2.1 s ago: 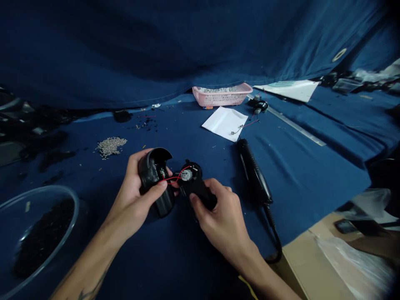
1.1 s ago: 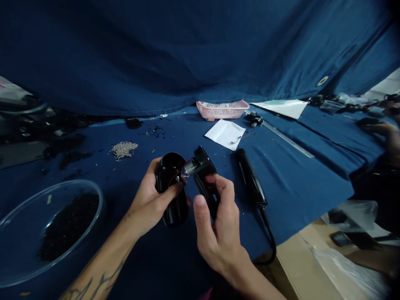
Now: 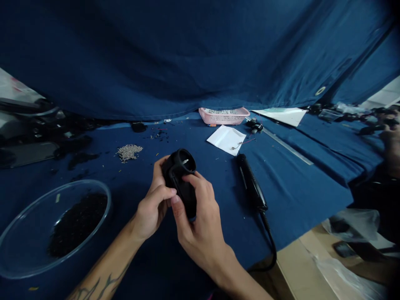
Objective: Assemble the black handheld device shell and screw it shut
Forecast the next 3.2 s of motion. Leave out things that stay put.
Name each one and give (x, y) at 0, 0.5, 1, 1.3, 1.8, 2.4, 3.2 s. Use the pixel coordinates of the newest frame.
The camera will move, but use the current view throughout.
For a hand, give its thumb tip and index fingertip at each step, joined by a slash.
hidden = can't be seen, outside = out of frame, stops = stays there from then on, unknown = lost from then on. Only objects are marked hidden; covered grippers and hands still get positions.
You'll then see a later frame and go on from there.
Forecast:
black rounded device shell: (172, 179) (178, 186) (188, 278) outside outside outside outside
black shell half with motor: (184, 179) (188, 186) (197, 263) outside outside outside outside
black corded electric screwdriver: (252, 182) (252, 182) (252, 182) (252, 182) (205, 177) (55, 159) hidden
left hand: (176, 186)/(175, 159) (188, 198)/(179, 158) (183, 226)/(171, 217) (149, 272)/(149, 239) outside outside outside/(72, 280)
right hand: (181, 197)/(184, 177) (176, 212)/(183, 182) outside/(178, 267) (280, 197)/(255, 184) unknown

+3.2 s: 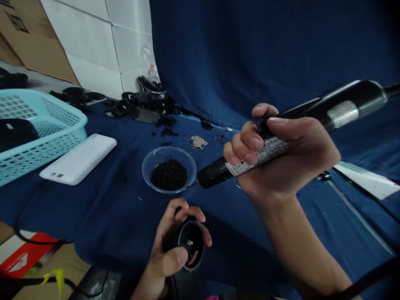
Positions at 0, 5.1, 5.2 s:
black rounded device shell: (176, 254) outside outside
black shell half with motor: (186, 253) outside outside
black corded electric screwdriver: (288, 136) hidden (277, 126)
left hand: (186, 251)/(188, 207) (155, 248)/(171, 240) (142, 275)/(158, 250)

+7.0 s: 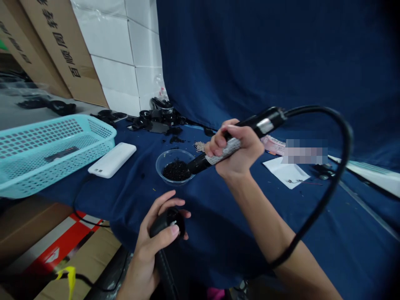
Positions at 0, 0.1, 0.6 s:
black rounded device shell: (166, 250) (169, 249) (175, 275)
black shell half with motor: (174, 248) (177, 249) (185, 273)
black corded electric screwdriver: (236, 141) (252, 144) (315, 174)
left hand: (181, 220)/(175, 192) (185, 221)/(175, 184) (195, 256)/(192, 203)
right hand: (229, 128)/(228, 134) (248, 127)/(246, 135) (337, 147)/(316, 158)

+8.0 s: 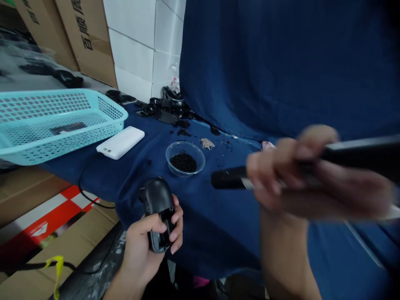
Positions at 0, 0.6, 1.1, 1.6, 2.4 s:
black rounded device shell: (158, 213) (151, 218) (165, 209) (153, 223) (171, 225)
black corded electric screwdriver: (309, 167) (227, 140) (247, 136) (224, 143) (333, 166)
left hand: (166, 224)/(177, 202) (162, 229)/(171, 204) (180, 221)/(184, 186) (169, 230)/(174, 197) (188, 237)/(194, 187)
right hand: (286, 148)/(284, 149) (220, 127)/(222, 131) (239, 125)/(239, 131) (216, 132)/(217, 135) (335, 153)/(324, 155)

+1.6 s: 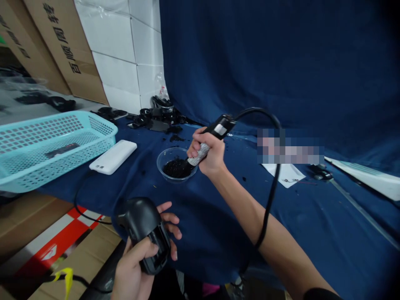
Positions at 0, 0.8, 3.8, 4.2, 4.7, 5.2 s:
black rounded device shell: (145, 233) (157, 234) (219, 220) (203, 205) (203, 201) (202, 196)
black corded electric screwdriver: (208, 143) (294, 157) hidden (290, 130) (234, 133) (242, 133)
left hand: (161, 239)/(167, 204) (173, 245)/(181, 192) (215, 204)/(236, 223) (199, 193)/(217, 205) unknown
right hand: (197, 134)/(201, 137) (292, 144)/(287, 146) unknown

